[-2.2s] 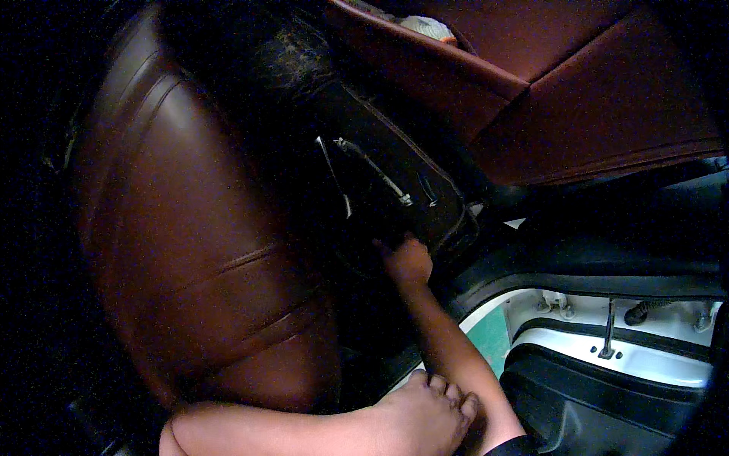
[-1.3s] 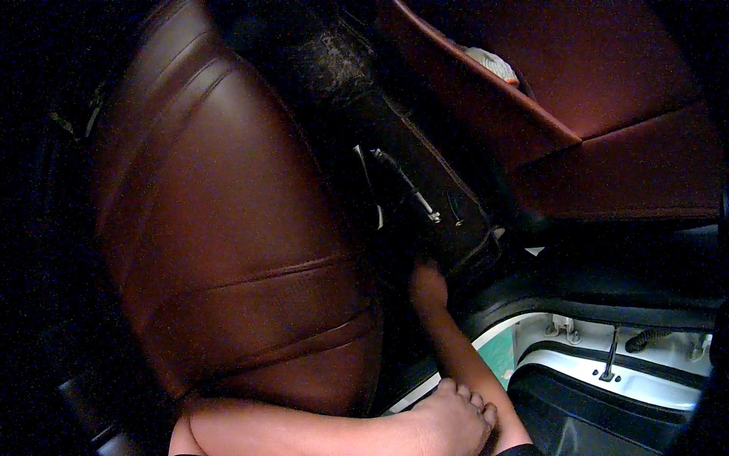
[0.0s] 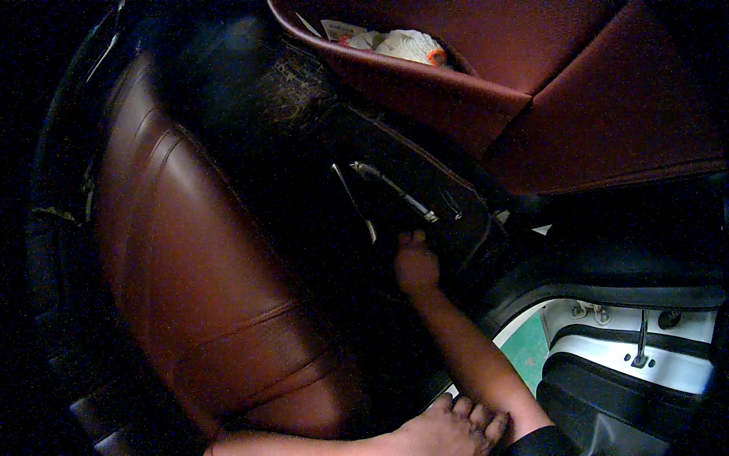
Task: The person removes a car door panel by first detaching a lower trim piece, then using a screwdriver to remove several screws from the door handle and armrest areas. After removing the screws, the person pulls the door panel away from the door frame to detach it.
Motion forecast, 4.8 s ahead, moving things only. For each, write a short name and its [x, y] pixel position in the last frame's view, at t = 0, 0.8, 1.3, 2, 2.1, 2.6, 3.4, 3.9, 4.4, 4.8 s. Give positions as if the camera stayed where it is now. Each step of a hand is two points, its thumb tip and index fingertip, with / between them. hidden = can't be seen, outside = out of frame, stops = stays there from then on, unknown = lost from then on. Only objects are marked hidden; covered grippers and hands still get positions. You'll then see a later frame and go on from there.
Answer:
black and chrome trim piece: [354, 203] [354, 203] [386, 150] [355, 217] stops
dark car floor mat: [396, 222] [396, 222] [396, 222] [396, 222] [396, 222] [396, 222] [396, 222] [387, 230] [392, 214] [394, 206]
left hand: outside/[497, 414] [473, 448]/[498, 408] [485, 441]/[503, 404] outside/[495, 420] outside/[493, 424] outside/[499, 414] outside/[503, 417] outside/[498, 426] [473, 454]/[484, 421] [478, 454]/[494, 414]
right hand: [405, 252]/[407, 244] [430, 223]/[418, 223] [410, 175]/[399, 164] [448, 276]/[450, 270] [419, 261]/[426, 253] [424, 232]/[435, 229] [463, 266]/[462, 258] [419, 281]/[420, 274] [441, 211]/[446, 201] [439, 207]/[449, 200]

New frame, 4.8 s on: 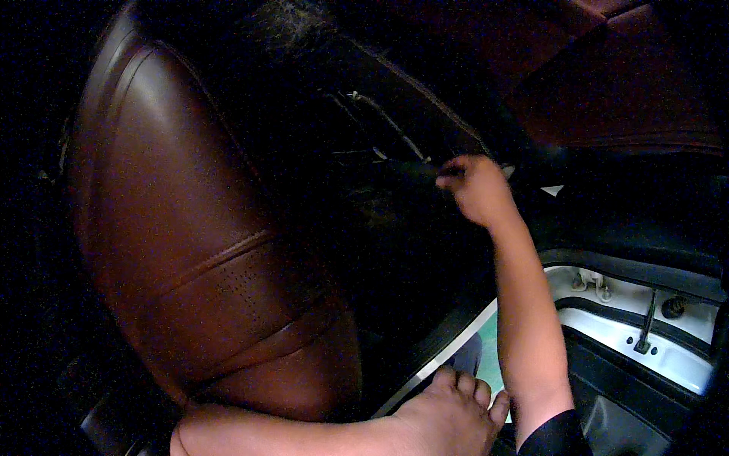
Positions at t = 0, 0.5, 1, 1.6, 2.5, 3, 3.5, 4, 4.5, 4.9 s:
dark car floor mat: [393, 176] [394, 220] [394, 220] [394, 220] [394, 220] [394, 220] hidden hidden hidden hidden
left hand: [480, 440]/[497, 396] outside/[484, 440] [480, 387]/[482, 346] [385, 391]/[380, 363] [376, 404]/[371, 375] outside unknown
right hand: [440, 179]/[450, 172] [473, 418]/[466, 408] outside outside unknown

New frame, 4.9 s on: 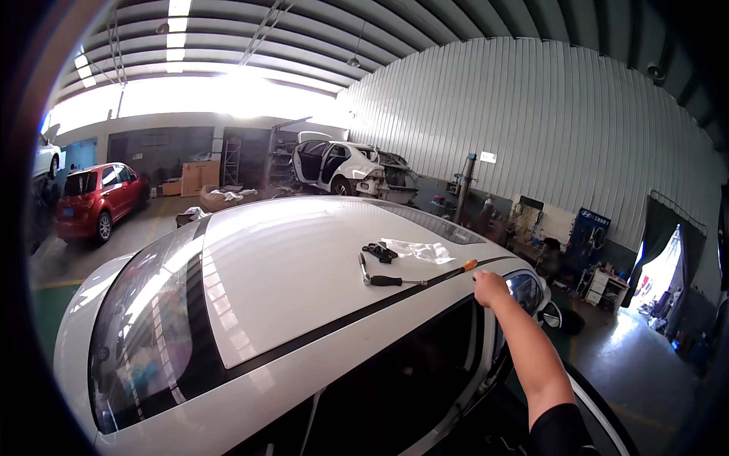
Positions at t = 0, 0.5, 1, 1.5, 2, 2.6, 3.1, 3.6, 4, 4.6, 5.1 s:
orange-handled screwdriver: [464, 268] [455, 272] [496, 401] outside outside outside outside outside outside outside outside
left hand: outside outside outside outside outside [441, 436]/[445, 429] outside/[424, 452] [425, 451]/[420, 452] [425, 452]/[422, 455] [429, 447]/[428, 452] [450, 445]/[449, 448]
right hand: [476, 285]/[476, 280] [463, 270]/[460, 269] [482, 403]/[489, 396] outside outside outside outside outside outside outside outside

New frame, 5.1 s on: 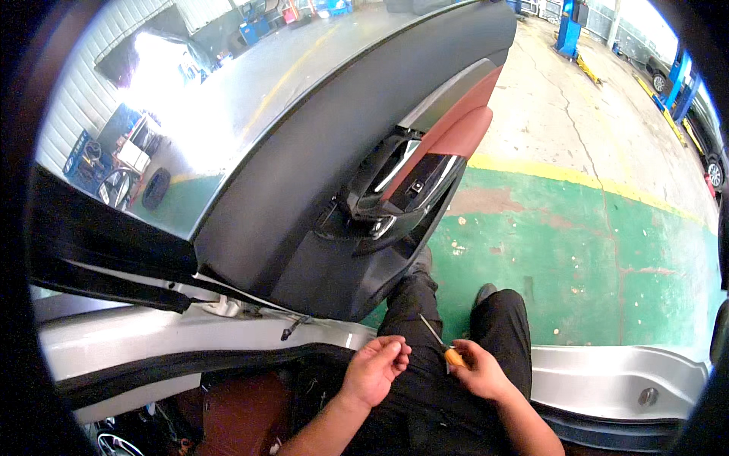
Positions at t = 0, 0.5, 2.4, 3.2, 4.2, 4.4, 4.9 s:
orange-handled screwdriver: [445, 348] [466, 396] [492, 268] [452, 188] [447, 198] [447, 199] [448, 205]
small black screw: hidden [405, 356] [410, 211] [378, 162] hidden hidden hidden
left hand: [393, 345]/[400, 342] [385, 346]/[404, 349] [402, 218]/[416, 213] [410, 183]/[372, 170] [455, 202]/[459, 188] [458, 202]/[459, 190] [453, 210]/[451, 195]
right hand: [451, 367]/[456, 345] [479, 417]/[479, 395] [520, 301]/[528, 280] [477, 211]/[478, 195] [487, 219]/[492, 208] [489, 232]/[497, 216] [478, 235]/[486, 214]

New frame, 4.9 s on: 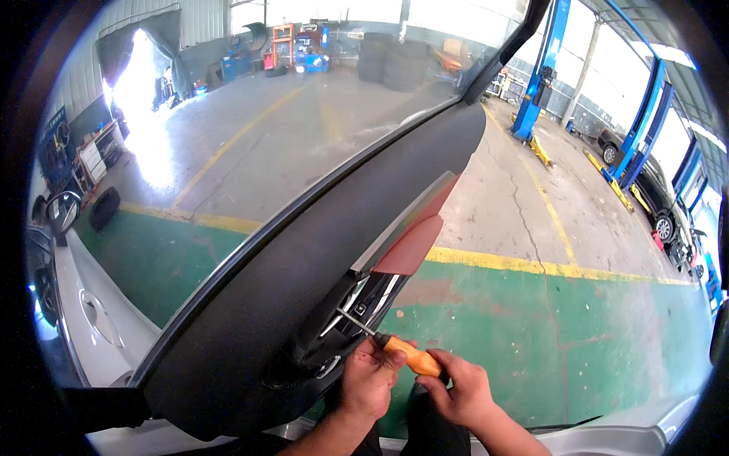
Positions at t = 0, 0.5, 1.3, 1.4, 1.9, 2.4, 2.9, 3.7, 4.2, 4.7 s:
left hand: [397, 351]/[396, 332] [396, 341]/[396, 330] [395, 349]/[401, 328] [395, 348]/[401, 330] [390, 349]/[394, 329] [392, 344]/[398, 330] [385, 339]/[394, 333] [390, 341]/[398, 327] [391, 342]/[397, 323] [373, 338]/[389, 335]
right hand: [421, 377]/[431, 355] [429, 362]/[431, 356] [420, 366]/[428, 354] [412, 374]/[431, 347] [414, 371]/[427, 353] [415, 364]/[428, 349] [415, 369]/[429, 345] [412, 367]/[425, 352] [414, 371]/[424, 346] [419, 350]/[410, 357]

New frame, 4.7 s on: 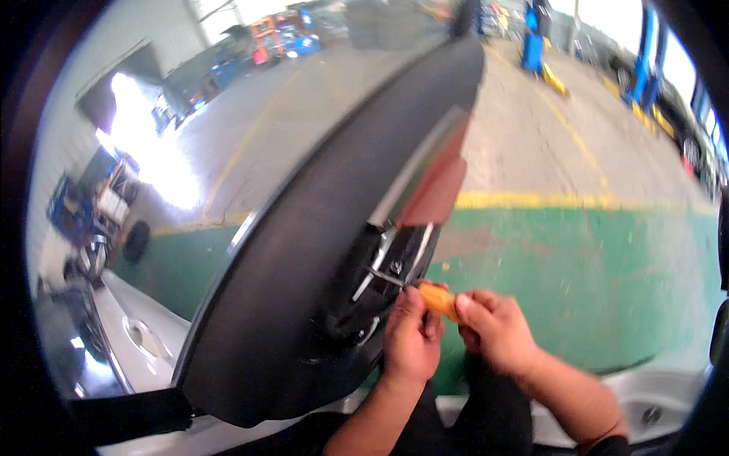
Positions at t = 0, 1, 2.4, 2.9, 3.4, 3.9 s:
orange-handled screwdriver: [424, 292] [405, 298] [456, 443] [435, 418] [408, 412] [380, 387]
small black screw: hidden hidden [382, 415] [369, 366] [330, 360] [336, 342]
left hand: [404, 296]/[422, 290] [420, 390]/[427, 381] [374, 420]/[386, 413] [359, 372]/[378, 362] [321, 370]/[344, 357] [332, 371]/[344, 351]
right hand: [453, 302]/[448, 310] [422, 306]/[421, 306] outside/[475, 440] [465, 446]/[465, 415] [440, 442]/[437, 405] [410, 417]/[411, 383]

